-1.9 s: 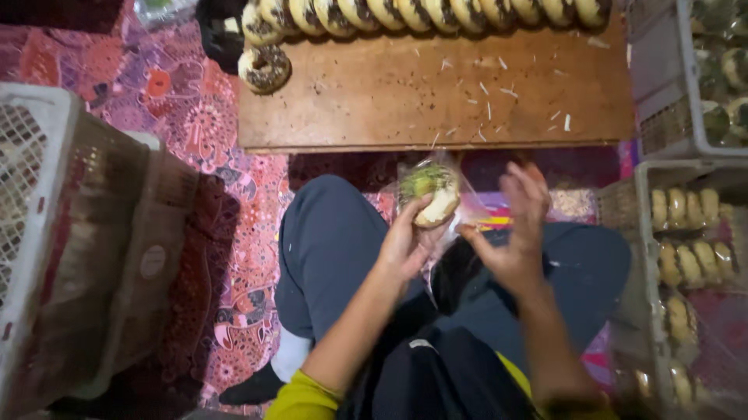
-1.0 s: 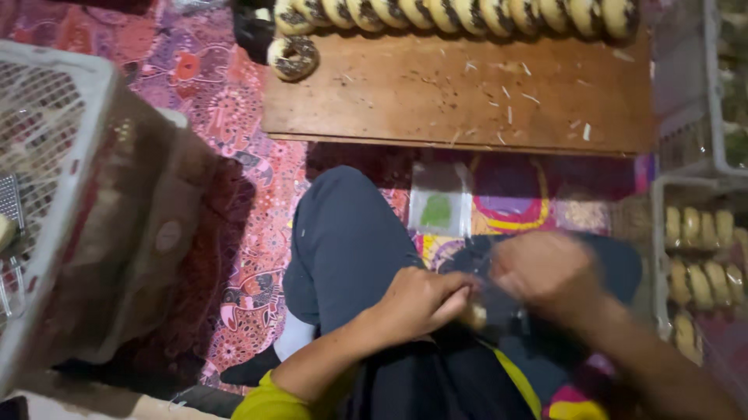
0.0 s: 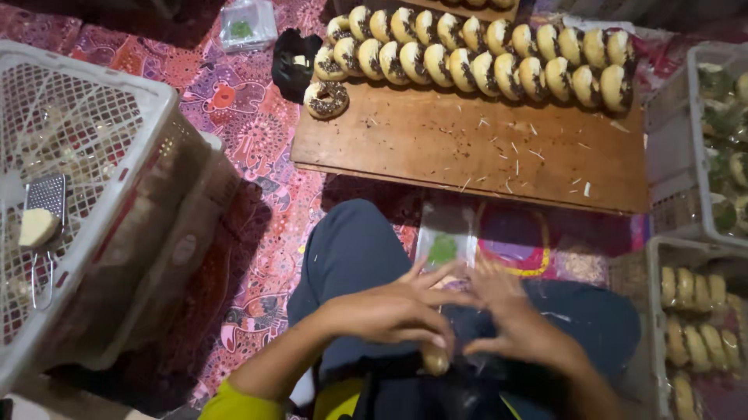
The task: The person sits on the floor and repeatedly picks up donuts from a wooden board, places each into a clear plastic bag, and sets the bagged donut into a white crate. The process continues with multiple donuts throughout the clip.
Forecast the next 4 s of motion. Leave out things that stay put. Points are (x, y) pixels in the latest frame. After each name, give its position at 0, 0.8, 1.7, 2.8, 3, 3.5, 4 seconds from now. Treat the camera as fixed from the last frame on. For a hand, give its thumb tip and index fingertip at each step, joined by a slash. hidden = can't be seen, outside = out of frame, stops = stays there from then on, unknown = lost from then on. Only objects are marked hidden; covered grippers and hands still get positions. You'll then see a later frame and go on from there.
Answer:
chocolate sprinkle donut: (436, 356) (364, 260) (520, 239) stops
chocolate sprinkle donut: (326, 99) (326, 99) (326, 99) (326, 99) (339, 95) (390, 134) (404, 197)
clear plastic bag: (444, 352) (364, 259) (520, 239) stops
clear plastic bag: hidden hidden (450, 254) (270, 208) (290, 224) (331, 194) (375, 193)
left hand: (436, 339)/(448, 338) (342, 277)/(342, 277) (431, 258)/(431, 222) (254, 211)/(269, 197) (266, 224)/(283, 213) (307, 200)/(323, 189) (350, 190)/(373, 181)
right hand: (481, 347)/(478, 281) (393, 265)/(392, 259) (474, 236)/(482, 238) (320, 123)/(355, 76) (327, 117)/(360, 68) (378, 161)/(424, 113) (400, 222)/(462, 161)

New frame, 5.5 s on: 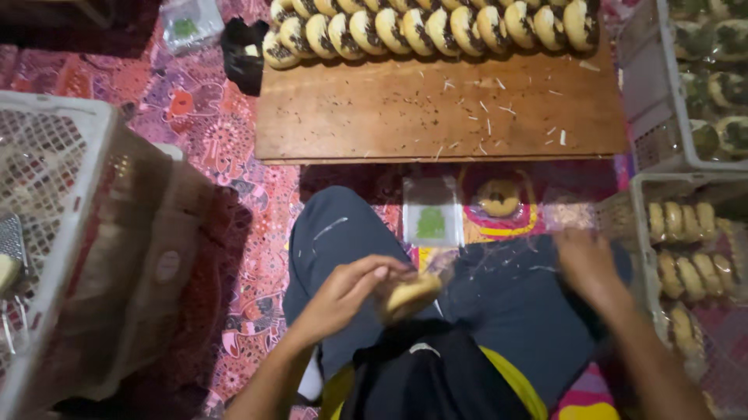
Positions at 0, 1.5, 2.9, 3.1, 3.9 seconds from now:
chocolate sprinkle donut: (411, 296) (395, 263) (501, 199) stops
chocolate sprinkle donut: (581, 26) (581, 26) (581, 26) (581, 26) (577, 136)
clear plastic bag: (418, 289) (395, 262) (501, 199) stops
clear plastic bag: hidden hidden (401, 205) (349, 198) (323, 236)
left hand: (394, 274)/(414, 275) (368, 284)/(365, 262) (390, 197)/(410, 202) (341, 192)/(355, 190) (309, 213)/(321, 208)
right hand: (526, 260)/(532, 226) (419, 248)/(420, 232) (432, 257)/(418, 220) (517, 131)/(519, 113) (577, 148)/(641, 106)

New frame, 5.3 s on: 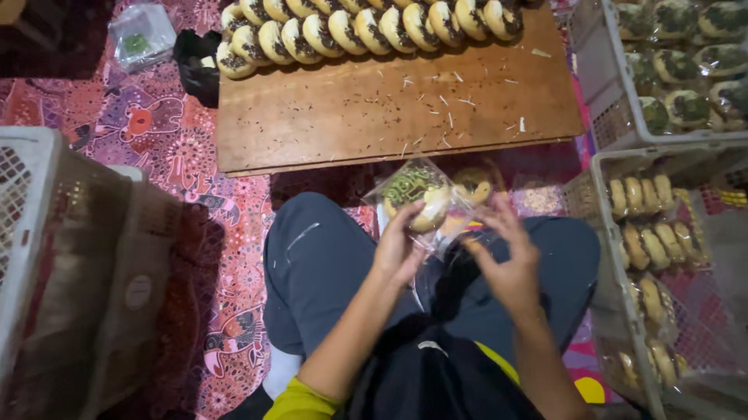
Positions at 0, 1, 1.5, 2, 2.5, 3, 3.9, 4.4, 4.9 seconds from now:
chocolate sprinkle donut: hidden hidden hidden hidden hidden hidden (456, 219) outside hidden
chocolate sprinkle donut: (472, 184) (472, 184) (472, 184) (472, 184) (472, 184) (460, 200) (429, 236) outside hidden
chocolate sprinkle donut: (417, 198) (420, 284) (429, 300) (303, 250) (348, 254) (482, 176) (455, 241) (746, 327) hidden
clear plastic bag: hidden hidden hidden hidden hidden hidden (456, 219) outside hidden
clear plastic bag: (472, 184) (472, 184) (472, 184) (472, 184) (472, 184) (460, 200) (429, 236) outside hidden
clear plastic bag: (421, 201) (409, 289) (399, 305) (310, 254) (349, 260) (478, 183) (440, 246) (740, 330) hidden
left hand: (419, 204)/(429, 200) (376, 278)/(391, 281) (375, 270)/(405, 261) (291, 280)/(289, 281) (331, 272)/(330, 267) (467, 177)/(448, 177) (432, 251)/(415, 211) (425, 258)/(427, 244) (392, 217)/(387, 204)
right hand: (455, 235)/(497, 181) (501, 248)/(512, 233) (401, 330)/(393, 299) (349, 255)/(346, 254) (376, 251)/(373, 239) (480, 175)/(503, 170) (449, 258)/(459, 216) outside unknown

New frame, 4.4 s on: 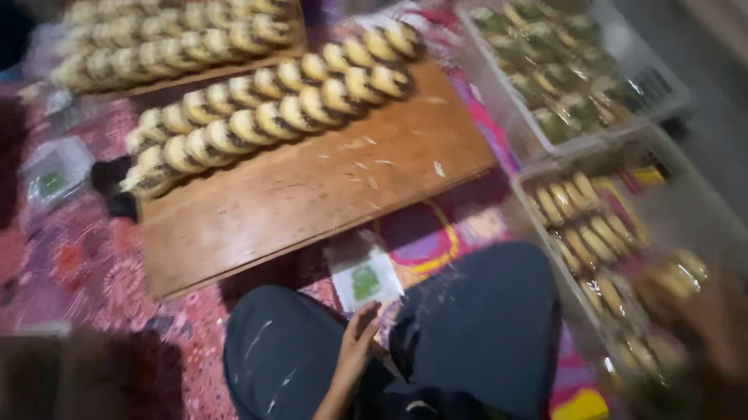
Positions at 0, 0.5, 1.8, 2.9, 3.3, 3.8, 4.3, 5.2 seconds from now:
chocolate sprinkle donut: (392, 81) (392, 81) (392, 81) (392, 81) (366, 59) (395, 145) (383, 169) (396, 280)
clear plastic bag: hidden (342, 273) (350, 274) (320, 292) (322, 268) (323, 265) (328, 265) (374, 280)
left hand: (377, 322)/(376, 305) (339, 286)/(330, 274) (329, 274)/(314, 256) (295, 279)/(314, 271) (297, 267)/(313, 262) (299, 264)/(314, 259) (307, 268)/(324, 257) (355, 273)/(363, 266)

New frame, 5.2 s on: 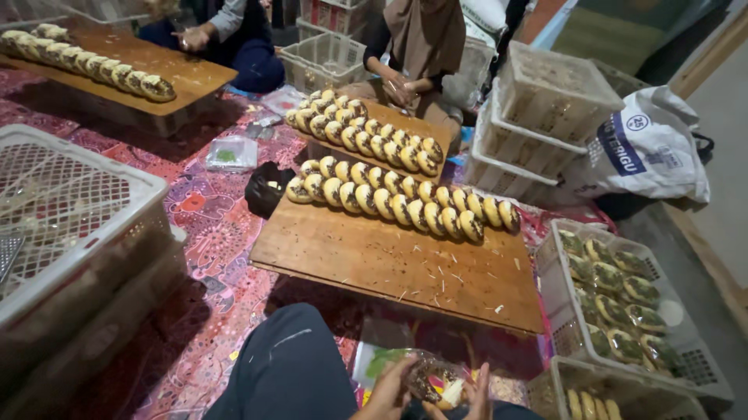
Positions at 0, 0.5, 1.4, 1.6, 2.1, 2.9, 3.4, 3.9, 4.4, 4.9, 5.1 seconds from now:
chocolate sprinkle donut: (437, 383) (410, 365) (397, 345) (387, 349) (358, 372) (345, 379) (356, 345) (335, 357) (300, 325) (294, 331) (304, 333)
clear plastic bag: (415, 371) (408, 362) (402, 352) (395, 357) (394, 378) (349, 382) (358, 350) (336, 362) (301, 330) (294, 335) (304, 335)
left hand: (405, 353)/(412, 354) (401, 357)/(410, 358) (385, 334)/(393, 334) (383, 339)/(394, 345) (361, 371)/(373, 360) (351, 382)/(363, 381) (341, 315)/(360, 316) (311, 324)/(336, 326) (272, 312)/(286, 312) (274, 348)/(270, 350) (285, 351)/(285, 350)
right hand: (427, 398)/(489, 362) (404, 395)/(456, 352) (428, 334)/(423, 336) (418, 340)/(420, 326) (441, 353)/(448, 344) (350, 415)/(347, 354) (356, 370)/(370, 343) (364, 353)/(357, 346) (335, 325)/(330, 327) (325, 342)/(324, 349) (336, 341)/(337, 341)

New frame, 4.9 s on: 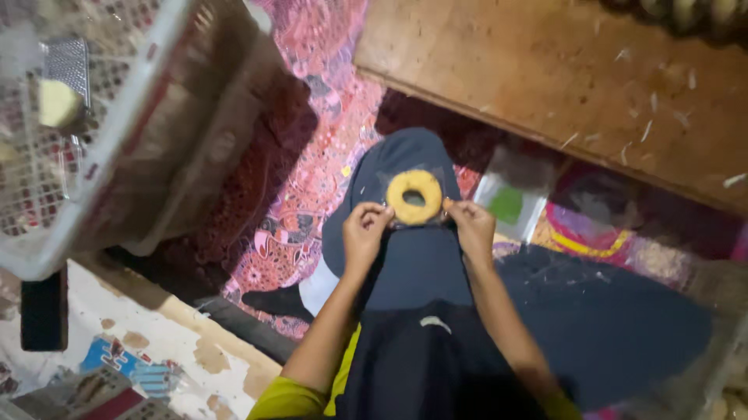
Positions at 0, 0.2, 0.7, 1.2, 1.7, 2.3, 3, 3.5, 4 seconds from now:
chocolate sprinkle donut: (414, 196) (425, 197) (563, 208) (603, 209) stops
clear plastic bag: (414, 198) (425, 197) (563, 208) (603, 209) stops
clear plastic bag: hidden hidden (504, 209) (504, 209) (499, 195) (490, 209) (494, 214) (561, 189) (460, 178)
left hand: (390, 210)/(386, 209) (403, 213)/(403, 206) (457, 239)/(457, 224) (498, 213)/(496, 194) (481, 184)/(482, 174) (490, 180)/(487, 166) (491, 190)/(493, 174) (488, 181)/(473, 164) (431, 147)/(450, 148)
right hand: (450, 204)/(448, 211) (463, 203)/(464, 201) (570, 206)/(571, 196) (591, 228)/(632, 230) (495, 175)/(507, 169) (481, 178)/(501, 168) (479, 185)/(492, 176) (506, 220)/(516, 186) (693, 161)/(716, 139)

